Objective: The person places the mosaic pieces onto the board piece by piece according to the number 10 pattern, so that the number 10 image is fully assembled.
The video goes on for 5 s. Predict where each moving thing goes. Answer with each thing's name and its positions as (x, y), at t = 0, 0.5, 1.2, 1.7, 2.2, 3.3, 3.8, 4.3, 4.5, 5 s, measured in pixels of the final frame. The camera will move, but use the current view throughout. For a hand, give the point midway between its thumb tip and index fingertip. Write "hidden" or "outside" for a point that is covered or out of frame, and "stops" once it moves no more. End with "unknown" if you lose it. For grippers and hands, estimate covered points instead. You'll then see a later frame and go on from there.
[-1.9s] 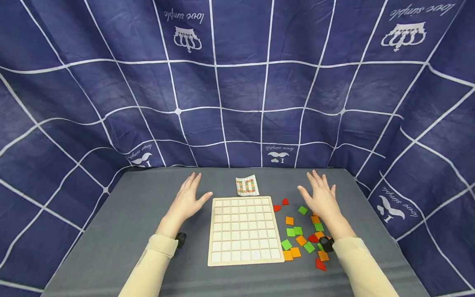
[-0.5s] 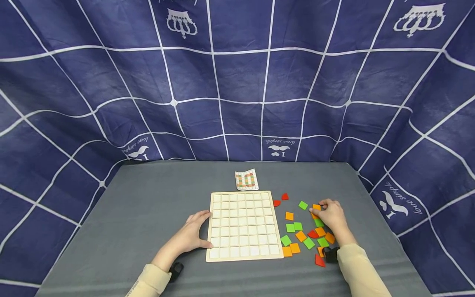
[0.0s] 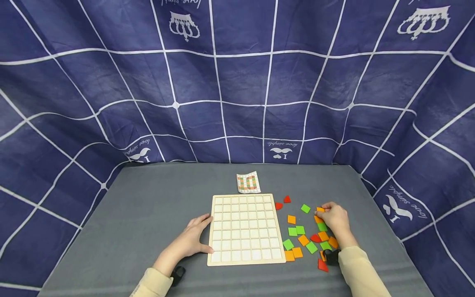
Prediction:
orange square tile: (321, 210) (320, 206) (265, 192) (230, 205) (219, 208) stops
right hand: (320, 214) (320, 213) (262, 196) (227, 209) (215, 212) unknown

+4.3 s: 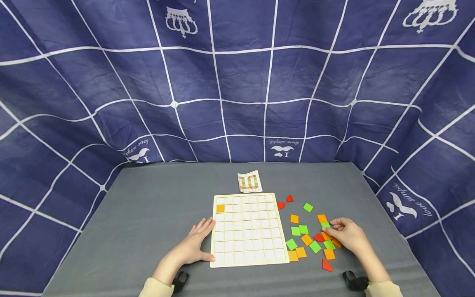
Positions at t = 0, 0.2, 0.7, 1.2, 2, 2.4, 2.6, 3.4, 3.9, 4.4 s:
green square tile: (325, 225) (326, 226) (327, 222) (271, 201) (229, 207) stops
right hand: (327, 231) (325, 231) (326, 230) (271, 207) (225, 211) (224, 210) (224, 209) (294, 194) (325, 221) (322, 222)

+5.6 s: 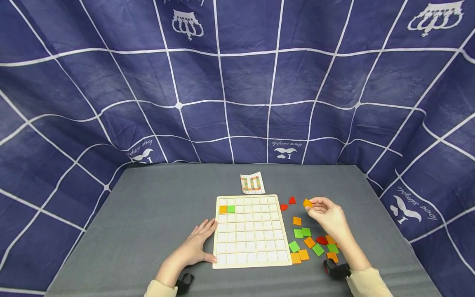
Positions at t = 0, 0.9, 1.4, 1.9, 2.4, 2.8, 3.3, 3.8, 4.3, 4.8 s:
orange square tile: (307, 204) (235, 216) (231, 217) stops
right hand: (305, 208) (231, 220) (227, 221) (228, 220) (252, 207) (290, 205) (327, 215) (331, 228) (314, 214) (312, 217)

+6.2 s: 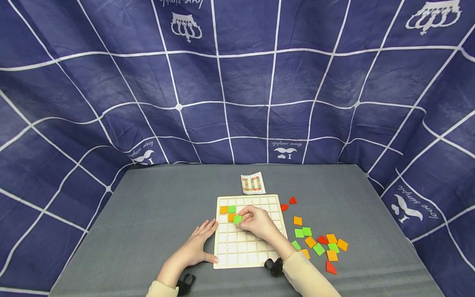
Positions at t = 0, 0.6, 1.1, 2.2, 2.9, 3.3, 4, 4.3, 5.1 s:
orange square tile: (342, 245) (342, 245) (342, 245) (342, 245) (342, 245) (342, 244) (344, 247) (347, 247) (281, 226)
right hand: (234, 224) (228, 230) (227, 232) (283, 208) (340, 235) (341, 248) (341, 253) (344, 253) (276, 230)

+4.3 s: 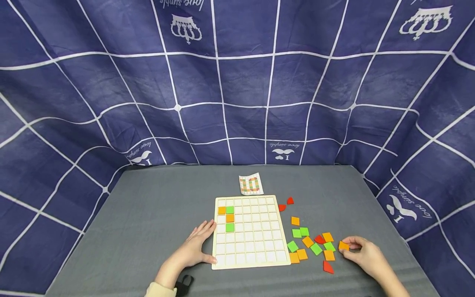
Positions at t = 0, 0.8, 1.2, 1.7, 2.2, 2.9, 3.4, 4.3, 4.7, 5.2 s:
orange square tile: (344, 247) (278, 226) (240, 230) (231, 235) stops
right hand: (341, 253) (274, 230) (236, 235) (226, 240) (226, 240) (228, 237) (259, 215) (332, 238) (332, 249) (328, 252)

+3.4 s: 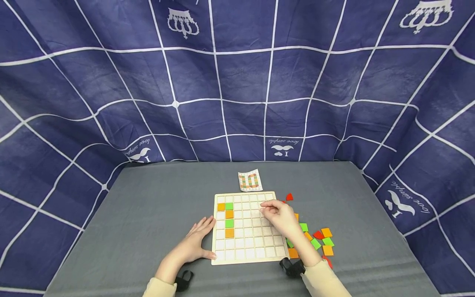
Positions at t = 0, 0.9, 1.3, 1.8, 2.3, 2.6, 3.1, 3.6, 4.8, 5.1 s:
green square tile: (328, 242) (328, 242) (327, 241) (328, 242) (328, 242) (331, 239) (297, 228) (242, 236) (230, 243) (229, 243)
right hand: (258, 212) (330, 233) (331, 244) (327, 247) (328, 250) (329, 244) (292, 232) (237, 241) (225, 249) (227, 245)

